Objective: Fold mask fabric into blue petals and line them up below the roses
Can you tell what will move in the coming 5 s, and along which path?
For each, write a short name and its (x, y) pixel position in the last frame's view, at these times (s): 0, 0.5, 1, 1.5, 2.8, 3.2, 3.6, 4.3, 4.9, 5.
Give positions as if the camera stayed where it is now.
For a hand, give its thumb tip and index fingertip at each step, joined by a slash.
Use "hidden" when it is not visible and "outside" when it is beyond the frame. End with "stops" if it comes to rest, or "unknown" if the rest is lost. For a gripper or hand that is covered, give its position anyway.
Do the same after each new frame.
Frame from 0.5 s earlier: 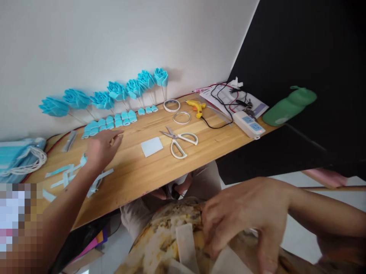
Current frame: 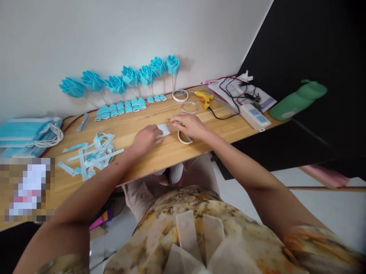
blue and white mask fabric rectangle: (163, 130) (158, 125) (154, 116) (150, 119) stops
left hand: (161, 137)/(161, 135) (153, 125)/(153, 129) (142, 114)/(148, 127) (146, 117)/(150, 115) (148, 120)/(148, 112) (147, 119)/(148, 116) (149, 119)/(148, 114) (151, 122)/(148, 117) (149, 119)/(149, 124) (148, 119)/(148, 125)
right hand: (174, 124)/(170, 124) (168, 123)/(163, 117) (154, 111)/(157, 113) (156, 121)/(153, 122) (157, 120)/(153, 118) (155, 119)/(158, 119) (156, 118)/(158, 119) (154, 122)/(151, 115) (154, 121)/(155, 120) (154, 122)/(155, 122)

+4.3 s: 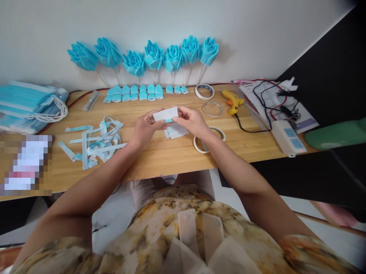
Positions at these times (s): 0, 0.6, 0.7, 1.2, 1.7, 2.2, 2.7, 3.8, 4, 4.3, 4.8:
white-handled scissors: (201, 139) (201, 139) (201, 139) (201, 139) (201, 139) (201, 139) (201, 139) (201, 139) (201, 139) (201, 139) (198, 130)
thin white tape roll: (212, 109) (212, 109) (212, 109) (205, 100) (208, 108) (196, 128) (191, 136) (196, 137) (195, 138) (191, 128) (178, 114)
blue and white mask fabric rectangle: (166, 115) (168, 112) (167, 114) (168, 112) (179, 136) stops
left hand: (168, 120)/(165, 111) (167, 116)/(165, 120) (166, 116)/(163, 122) (158, 114)/(157, 117) (159, 114)/(157, 109) (187, 130)/(192, 132) (182, 140)/(186, 142) (191, 141)/(187, 145) (192, 140)/(186, 145) (187, 125)/(184, 135) (181, 115)/(180, 124)
right hand: (172, 120)/(169, 109) (172, 119)/(172, 118) (171, 120)/(172, 120) (199, 99)/(194, 92) (214, 116)/(212, 118) (224, 120)/(213, 126) (215, 133)/(204, 141) (217, 135)/(202, 147) (217, 135)/(202, 148) (213, 127)/(201, 134) (200, 139)/(204, 132)

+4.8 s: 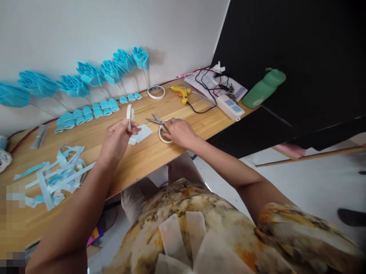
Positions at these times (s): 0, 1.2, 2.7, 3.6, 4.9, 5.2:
white-handled scissors: (162, 126) (164, 146) (161, 156) (168, 149) (166, 149) (161, 146)
thin white tape roll: (130, 118) (142, 125) (148, 125) (149, 126) (146, 123) (151, 126)
left hand: (130, 118)/(136, 126) (136, 133)/(149, 139) (143, 129)/(146, 135) (140, 132)/(148, 136) (141, 131)/(148, 135) (145, 134)/(150, 143)
right hand: (165, 133)/(168, 126) (180, 149)/(160, 154) (169, 166)/(155, 164) (181, 151)/(165, 157) (178, 150)/(163, 155) (172, 146)/(157, 152)

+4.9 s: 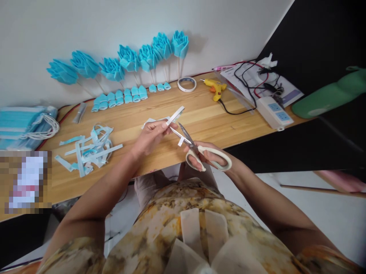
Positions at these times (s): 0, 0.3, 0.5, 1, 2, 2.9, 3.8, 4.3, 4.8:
white-handled scissors: (194, 149) (190, 145) (188, 143) (192, 141) (197, 149) (192, 146) (192, 150) (193, 155) (195, 151)
thin white tape roll: (174, 116) (180, 120) (179, 120) (181, 120) (177, 120) (181, 122) (181, 122) stops
left hand: (169, 124)/(174, 129) (173, 129)/(174, 137) (171, 129)/(171, 138) (171, 130)/(176, 132) (168, 121)/(172, 130) (172, 128)/(171, 142) (175, 130)/(174, 136) (172, 122)/(172, 129) (171, 122)/(174, 131)
right hand: (206, 152)/(186, 153) (199, 146)/(180, 149) (198, 143)/(178, 146) (201, 139)/(180, 147) (212, 154)/(185, 157) (203, 147)/(179, 155) (195, 152)/(181, 157) (206, 168)/(178, 161) (207, 153)/(181, 161)

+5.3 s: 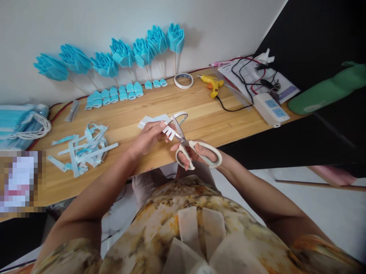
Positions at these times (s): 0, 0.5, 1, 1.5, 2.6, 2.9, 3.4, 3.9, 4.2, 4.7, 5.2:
white-handled scissors: (186, 145) (185, 142) (181, 141) (179, 137) (178, 144) (192, 146) (259, 161) (256, 167) (231, 164) (189, 124) (184, 125)
thin white tape roll: (177, 121) (175, 119) (176, 119) (177, 119) (174, 117) (171, 110) (179, 103) (185, 98) stops
left hand: (168, 121)/(172, 133) (166, 119)/(172, 131) (167, 122)/(175, 128) (170, 126)/(176, 127) (171, 124)/(169, 132) (172, 116)/(169, 123) unknown
right hand: (197, 144)/(173, 153) (196, 142)/(171, 150) (191, 141)/(166, 148) (189, 134)/(165, 145) (179, 153)/(163, 154) (195, 167)/(175, 145) (268, 174)/(227, 149) (261, 164)/(227, 156) (234, 156)/(217, 158) (192, 113)/(187, 119) (186, 105)/(183, 105)

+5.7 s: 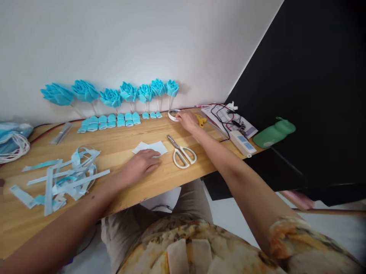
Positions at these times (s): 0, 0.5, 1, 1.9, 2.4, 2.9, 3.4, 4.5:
blue and white mask fabric rectangle: (158, 148) (158, 148) (157, 152) (154, 141) (157, 133) (151, 144) (136, 133) (143, 135)
blue and white mask fabric rectangle: hidden hidden hidden (143, 145) (148, 148) (153, 147) stops
left hand: (159, 164)/(161, 165) (141, 147)/(144, 147) (149, 155)/(151, 157) (143, 143)/(140, 154) (144, 145)/(144, 150) (151, 146)/(149, 149) (137, 137)/(139, 140) (140, 138)/(142, 149)
right hand: (178, 118)/(176, 119) (159, 131)/(156, 131) (155, 145)/(155, 146) (153, 134)/(155, 136) (157, 125)/(158, 127) (150, 137)/(149, 138) (155, 137)/(146, 131) (151, 137)/(151, 133)

